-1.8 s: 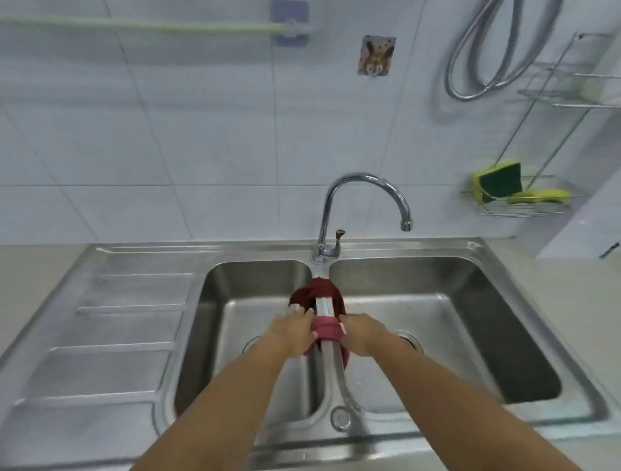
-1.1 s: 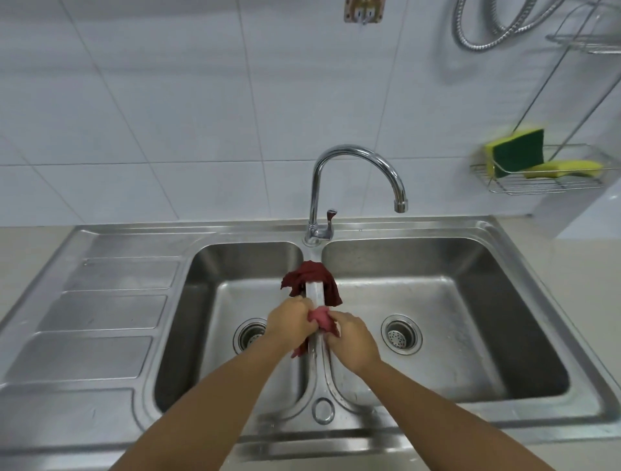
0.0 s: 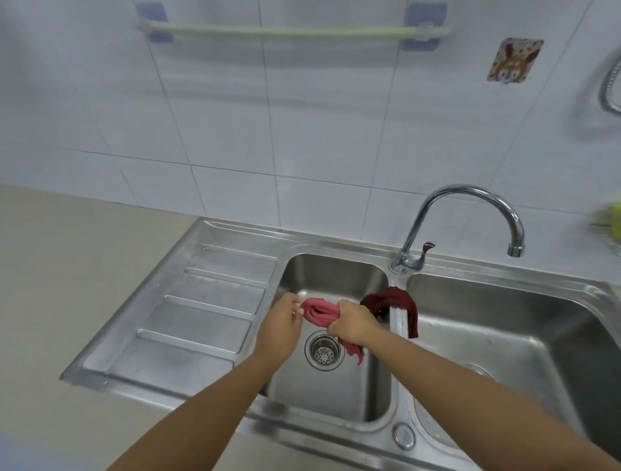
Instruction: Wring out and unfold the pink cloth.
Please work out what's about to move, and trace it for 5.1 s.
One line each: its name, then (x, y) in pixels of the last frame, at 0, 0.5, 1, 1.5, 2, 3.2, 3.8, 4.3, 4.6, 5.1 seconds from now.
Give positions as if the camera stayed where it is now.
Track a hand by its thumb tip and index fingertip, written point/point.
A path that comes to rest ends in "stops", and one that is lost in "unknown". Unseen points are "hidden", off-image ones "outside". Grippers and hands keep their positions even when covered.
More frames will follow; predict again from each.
pink cloth: (324, 314) (337, 337) (330, 335) (328, 336) (332, 333) (325, 339) (334, 328) (339, 329) (331, 329) (340, 298)
left hand: (298, 307)/(301, 303) (322, 333)/(323, 319) (325, 334)/(313, 330) (328, 332)/(310, 337) (316, 340)/(314, 309) (319, 336)/(308, 343) (336, 321)/(332, 310) (333, 311)/(324, 317) (333, 298)/(326, 283) (294, 275)/(305, 279)
right hand: (333, 330)/(335, 320) (329, 359)/(328, 353) (341, 335)/(339, 333) (340, 339)/(340, 333) (323, 344)/(334, 348) (337, 341)/(341, 339) (342, 308)/(338, 312) (367, 320)/(363, 317) (383, 306)/(369, 305) (370, 262)/(365, 270)

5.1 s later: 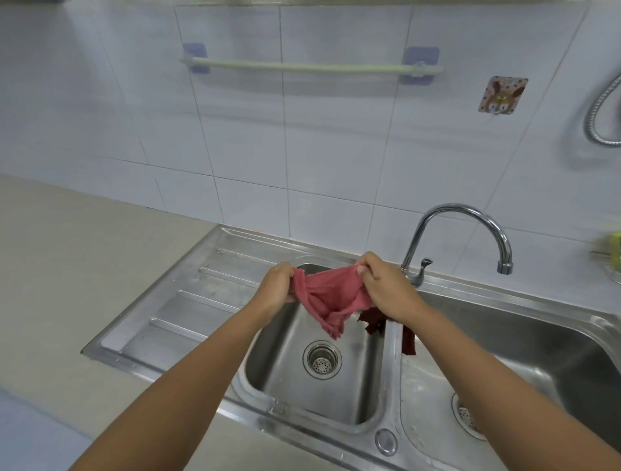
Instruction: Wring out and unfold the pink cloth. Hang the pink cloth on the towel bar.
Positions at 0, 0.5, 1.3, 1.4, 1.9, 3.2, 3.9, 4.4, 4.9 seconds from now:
pink cloth: (331, 296) (318, 306) (296, 286) (295, 297) (256, 274) (197, 103) (230, 238) (221, 199) (240, 134)
left hand: (292, 272)/(301, 277) (276, 286)/(272, 280) (254, 270)/(251, 269) (248, 267)/(247, 266) (199, 243)/(207, 245) (91, 93)/(101, 72) (147, 184)/(167, 182) (145, 134)/(161, 133) (174, 71)/(180, 70)
right hand: (360, 265)/(356, 273) (356, 299)/(352, 294) (373, 248)/(364, 251) (369, 251)/(357, 251) (329, 249)/(329, 247) (301, 78)/(294, 57) (306, 190)/(300, 185) (296, 153)/(296, 153) (308, 77)/(305, 69)

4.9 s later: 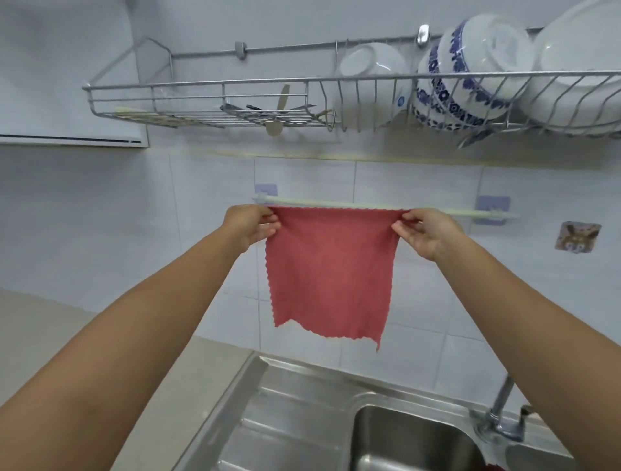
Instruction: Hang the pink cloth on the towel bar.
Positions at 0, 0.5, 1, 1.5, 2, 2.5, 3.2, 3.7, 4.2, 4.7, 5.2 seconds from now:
pink cloth: (332, 272) (345, 242) (342, 244) (344, 243) (346, 240) (337, 233) (334, 230) (321, 228) (316, 227) (313, 222) (313, 222)
left hand: (270, 214)/(274, 213) (291, 192)/(293, 179) (309, 193)/(298, 192) (313, 193)/(300, 194) (319, 209)/(311, 197) (313, 205)/(304, 191) (308, 217)/(294, 194) (292, 214)/(279, 190) (282, 218)/(276, 189) (295, 240)/(287, 212) (361, 402)/(349, 370)
right hand: (403, 221)/(404, 217) (394, 188)/(398, 184) (379, 191)/(387, 202) (380, 197)/(396, 207) (381, 204)/(389, 207) (369, 206)/(385, 205) (368, 220)/(384, 198) (354, 217)/(368, 194) (355, 219)/(367, 195) (368, 249)/(374, 222) (424, 417)/(426, 390)

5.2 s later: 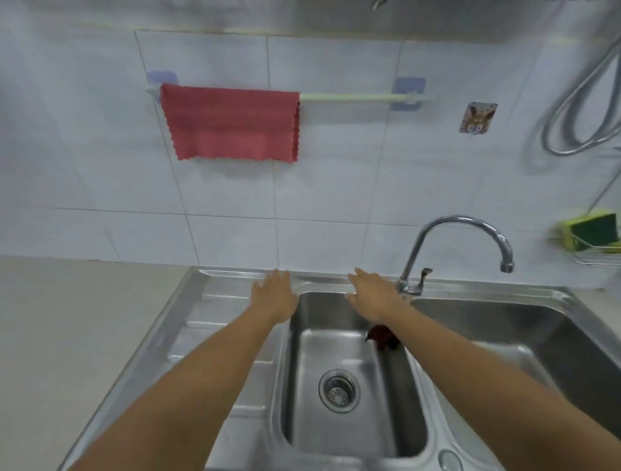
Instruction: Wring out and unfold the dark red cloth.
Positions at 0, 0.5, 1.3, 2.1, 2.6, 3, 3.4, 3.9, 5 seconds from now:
dark red cloth: (382, 336) (382, 336) (409, 335) (388, 325) (351, 357) (346, 350) (359, 369) (352, 374) (353, 379)
left hand: (295, 292)/(284, 270) (374, 357)/(365, 342) (407, 332)/(404, 326) (394, 313)/(391, 310) (332, 335)/(330, 334) (328, 376)/(327, 331) (340, 364)/(343, 358) (348, 375)/(338, 377) (344, 372)/(345, 361)
right hand: (348, 294)/(351, 275) (419, 357)/(415, 341) (428, 346)/(421, 333) (389, 341)/(393, 320) (361, 372)/(359, 371) (359, 365)/(356, 361) (367, 390)/(371, 382) (363, 370)/(374, 373) (357, 399)/(371, 390)

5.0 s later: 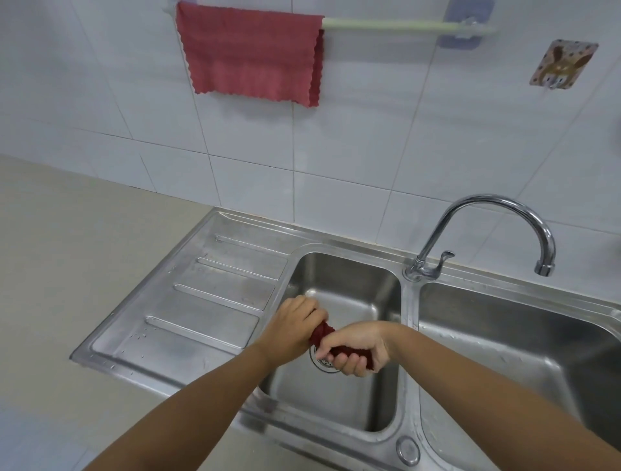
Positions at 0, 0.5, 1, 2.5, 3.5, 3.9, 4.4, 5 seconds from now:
dark red cloth: (330, 340) (332, 335) (328, 334) (318, 318) (320, 291) (312, 305) (318, 293) (255, 156)
left hand: (319, 331)/(321, 322) (324, 338)/(310, 340) (324, 336)/(310, 337) (340, 281)/(327, 287) (294, 254)/(283, 259) (280, 246)/(276, 240) (271, 267)/(257, 267) (138, 93)/(160, 76)
right hand: (318, 359)/(333, 355) (339, 337)/(350, 342) (336, 338)/(342, 335) (356, 256)/(353, 265) (349, 247)/(353, 249) (356, 275)/(367, 257) (390, 233)/(381, 230) (350, 61)/(335, 46)

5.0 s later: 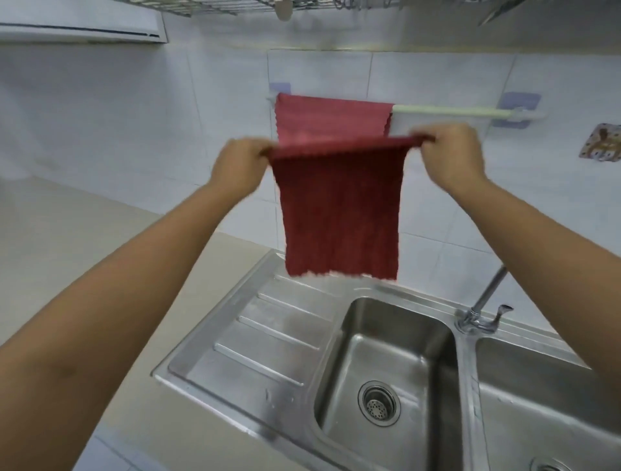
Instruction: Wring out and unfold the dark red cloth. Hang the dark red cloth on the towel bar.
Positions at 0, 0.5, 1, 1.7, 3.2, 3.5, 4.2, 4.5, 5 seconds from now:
dark red cloth: (340, 207) (315, 315) (320, 121) (322, 253) (437, 147) (435, 156) stops
left hand: (261, 158)/(275, 146) (261, 252)/(263, 259) (248, 134)/(259, 116) (256, 214)/(266, 216) (400, 91)/(407, 77) (403, 91)/(407, 90) (406, 94)/(397, 106) (407, 90)/(397, 89) (442, 94)/(422, 113)
right hand: (426, 139)/(412, 128) (390, 256)/(378, 260) (416, 140)/(399, 118) (402, 222)/(390, 219) (501, 86)/(507, 84) (502, 86)/(509, 90) (491, 92)/(497, 122) (482, 93)/(493, 117) (495, 107)/(491, 108)

